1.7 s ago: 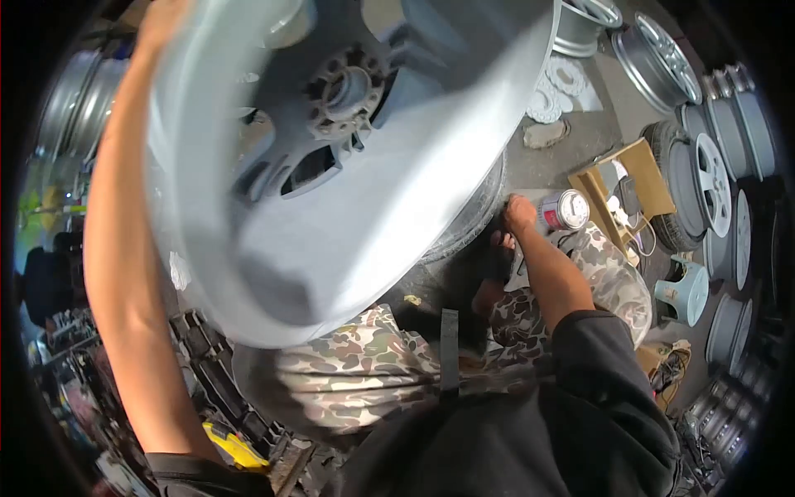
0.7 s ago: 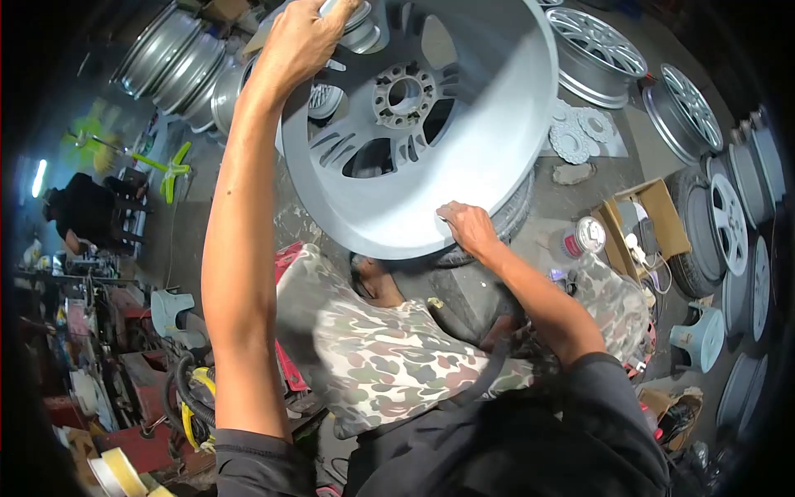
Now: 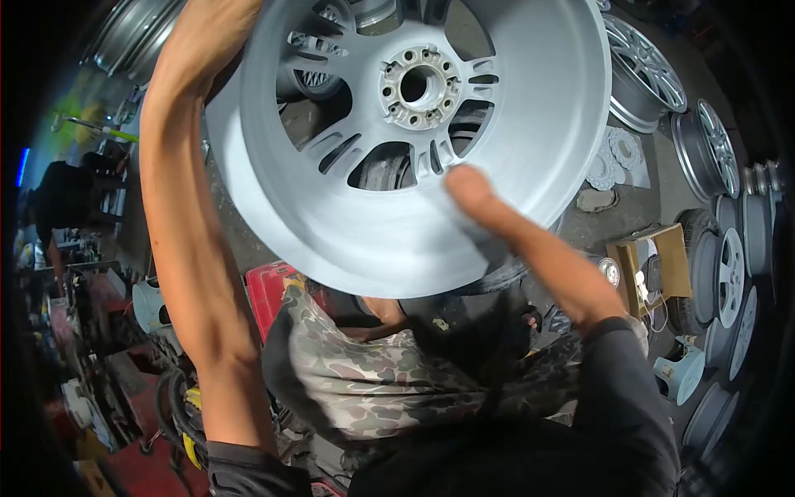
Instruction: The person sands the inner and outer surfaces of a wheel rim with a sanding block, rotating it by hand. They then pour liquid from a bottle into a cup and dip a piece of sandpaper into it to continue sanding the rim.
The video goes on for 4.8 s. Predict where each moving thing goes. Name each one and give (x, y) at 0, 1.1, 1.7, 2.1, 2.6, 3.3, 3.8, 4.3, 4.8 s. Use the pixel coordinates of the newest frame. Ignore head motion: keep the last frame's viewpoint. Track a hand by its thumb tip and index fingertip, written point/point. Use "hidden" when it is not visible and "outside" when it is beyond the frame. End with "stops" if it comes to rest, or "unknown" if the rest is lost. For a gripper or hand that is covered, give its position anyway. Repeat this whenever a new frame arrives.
gray primed wheel rim: (416, 124) (507, 187) (477, 166) (449, 172) (446, 169) (456, 167) (447, 168) (448, 163) (457, 180)
small tan sanding block: (455, 174) (485, 140) (454, 165) (346, 203) (436, 185) (310, 176) (530, 120) (351, 209) (310, 132)
left hand: outside (566, 20)/outside outside outside outside outside (341, 16)/outside (324, 23)/outside (353, 27)/outside
right hand: (452, 186)/(453, 187) (473, 160)/(473, 157) (453, 178)/(448, 179) (348, 203)/(349, 200) (439, 194)/(431, 192) (316, 183)/(299, 170) (535, 136)/(532, 128) (357, 216)/(342, 210) (303, 123)/(295, 135)

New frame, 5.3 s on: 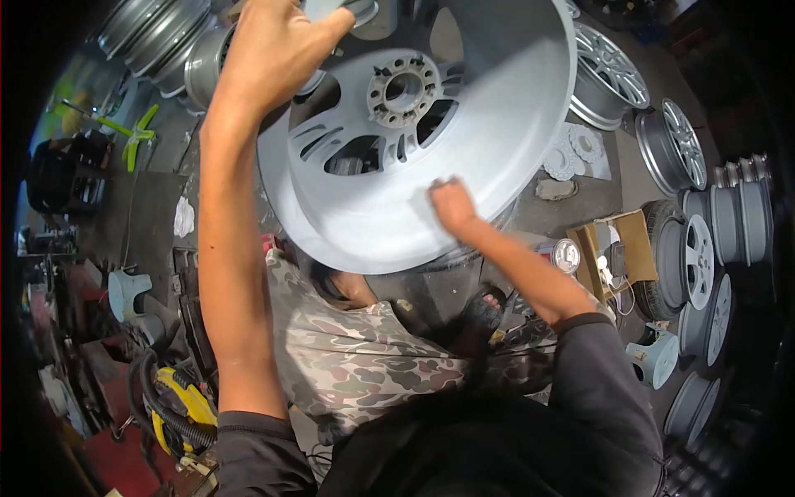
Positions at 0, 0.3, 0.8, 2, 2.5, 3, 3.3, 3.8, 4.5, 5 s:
gray primed wheel rim: (412, 118) (414, 122) (405, 125) (423, 110) (445, 85) (465, 100) (468, 109) (476, 124) (445, 122) (446, 140)
small tan sanding block: (440, 186) (297, 152) (457, 230) (494, 136) (397, 20) (346, 104) (448, 242) (563, 22) (544, 147) (395, 151)
left hand: (339, 17)/outside (335, 20)/outside (330, 12)/outside (340, 6)/outside (356, 26)/outside outside (374, 18)/outside outside (358, 14)/outside (434, 33)/(423, 4)
right hand: (435, 199)/(434, 200) (316, 173)/(296, 157) (464, 240)/(453, 224) (492, 151)/(493, 149) (380, 23)/(374, 25) (355, 119)/(353, 134) (454, 254)/(445, 243) (575, 25)/(566, 14) (541, 165)/(537, 155) (420, 148)/(406, 129)

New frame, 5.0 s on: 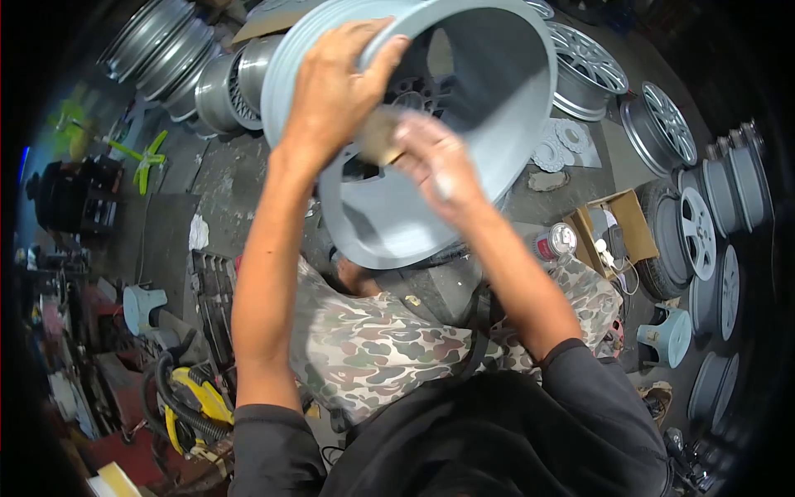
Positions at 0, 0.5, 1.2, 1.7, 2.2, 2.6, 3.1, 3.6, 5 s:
gray primed wheel rim: (416, 118) (414, 122) (399, 139) (404, 130) (411, 118) (409, 116) (415, 124) (438, 151) (471, 147)
small tan sanding block: (381, 135) (446, 210) (336, 199) (375, 211) (548, 159) hidden hidden hidden (358, 206)
left hand: (396, 42)/(388, 23) (257, 87)/(261, 80) (256, 129)/(271, 150) (255, 116)/(276, 135) (273, 42)/(266, 69) (325, 6)/(304, 34) (283, 38)/(281, 72) (279, 116)/(288, 136) (415, 113)/(391, 85)
right hand: (400, 131)/(389, 119) (454, 208)/(453, 201) (346, 208)/(333, 193) (382, 201)/(366, 194) (532, 154)/(541, 163) (512, 158)/(515, 173) (521, 148)/(528, 157) (558, 120)/(571, 134) (360, 206)/(360, 208)

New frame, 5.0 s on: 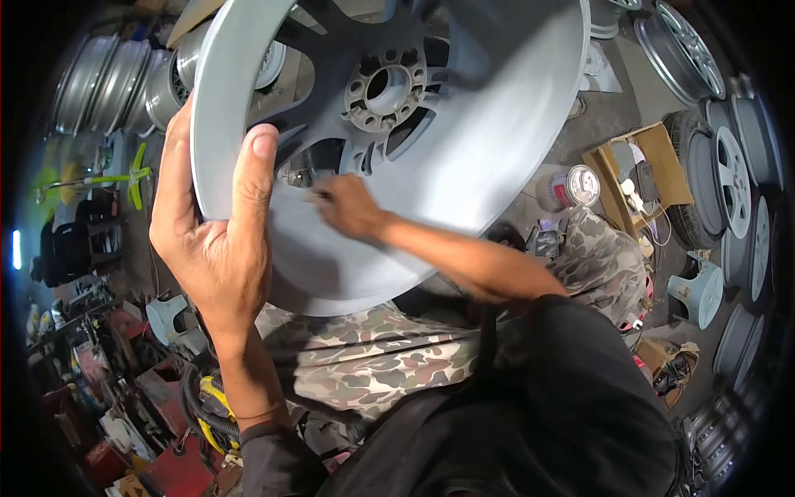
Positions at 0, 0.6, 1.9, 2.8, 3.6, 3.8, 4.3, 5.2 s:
gray primed wheel rim: (388, 134) (385, 147) (393, 164) (400, 175) (384, 167) (385, 167) (365, 177) (360, 194)
small tan sanding block: (316, 195) (288, 170) (310, 228) (315, 212) (355, 194) (351, 190) (411, 184) (383, 225)
left hand: (259, 126)/(220, 93) (269, 129)/(229, 87) (248, 124)/(212, 90) (250, 120)/(228, 81) (258, 132)/(221, 85) (252, 127)/(225, 85) (249, 134)/(220, 86) (210, 115)/(197, 70)
right hand: (317, 195)/(319, 196) (282, 185)/(275, 188) (322, 239)/(304, 223) (318, 218)/(310, 208) (357, 204)/(350, 199) (352, 202)/(354, 200) (394, 198)/(383, 194) (391, 235)/(384, 230)

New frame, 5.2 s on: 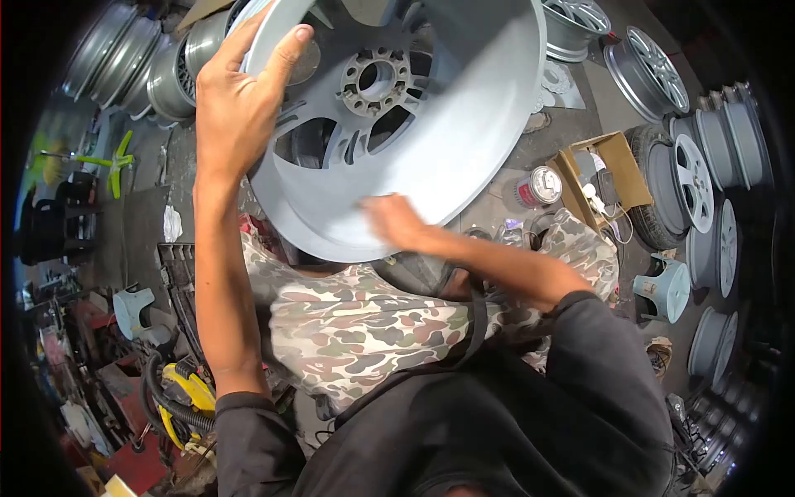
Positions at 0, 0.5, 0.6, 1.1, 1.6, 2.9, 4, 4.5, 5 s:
gray primed wheel rim: (388, 114) (384, 105) (378, 105) (378, 98) (375, 100) (387, 104) (386, 97) (375, 77) (376, 98)
small tan sanding block: (368, 206) (361, 228) (416, 213) (406, 212) (272, 157) (340, 189) hidden hidden hidden
left hand: (306, 28)/(291, 6) (248, 8)/outside (240, 10)/outside (235, 8)/(242, 3) (260, 16)/(257, 9) (213, 54)/(216, 61) (235, 22)/(237, 58) (208, 64)/(233, 79) (209, 73)/(234, 77)
right hand: (374, 215)/(368, 212) (372, 242)/(354, 227) (424, 227)/(413, 213) (416, 227)/(401, 215) (283, 164)/(271, 162) (360, 188)/(346, 180) (516, 104)/(531, 116) (533, 60)/(551, 70) (534, 55)/(552, 59)

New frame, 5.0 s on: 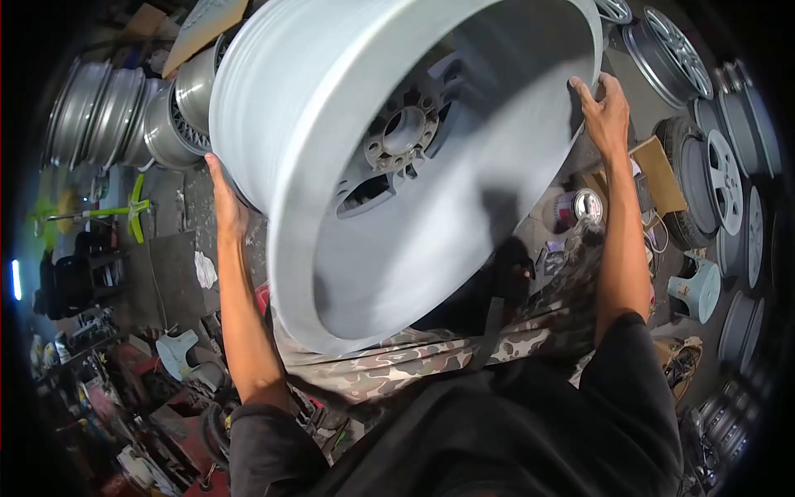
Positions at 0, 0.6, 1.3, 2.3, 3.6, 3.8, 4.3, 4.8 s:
gray primed wheel rim: (400, 155) (410, 137) stops
small tan sanding block: hidden (554, 150) (473, 210) (455, 221) (476, 218) (454, 211) (436, 196) (458, 191)
left hand: (203, 158)/(235, 143) (170, 217)/(192, 175) (475, 296)/(484, 288) (437, 223)/(425, 220) (465, 242)/(454, 226) (450, 223)/(435, 226) (423, 193)/(418, 193) (431, 176)/(427, 177)
right hand: (571, 80)/(589, 80) (550, 150)/(557, 122) (469, 204)/(470, 195) (455, 240)/(462, 214) (479, 215)/(472, 204) (456, 213)/(459, 184) (465, 192)/(466, 184) (495, 191)/(495, 190)

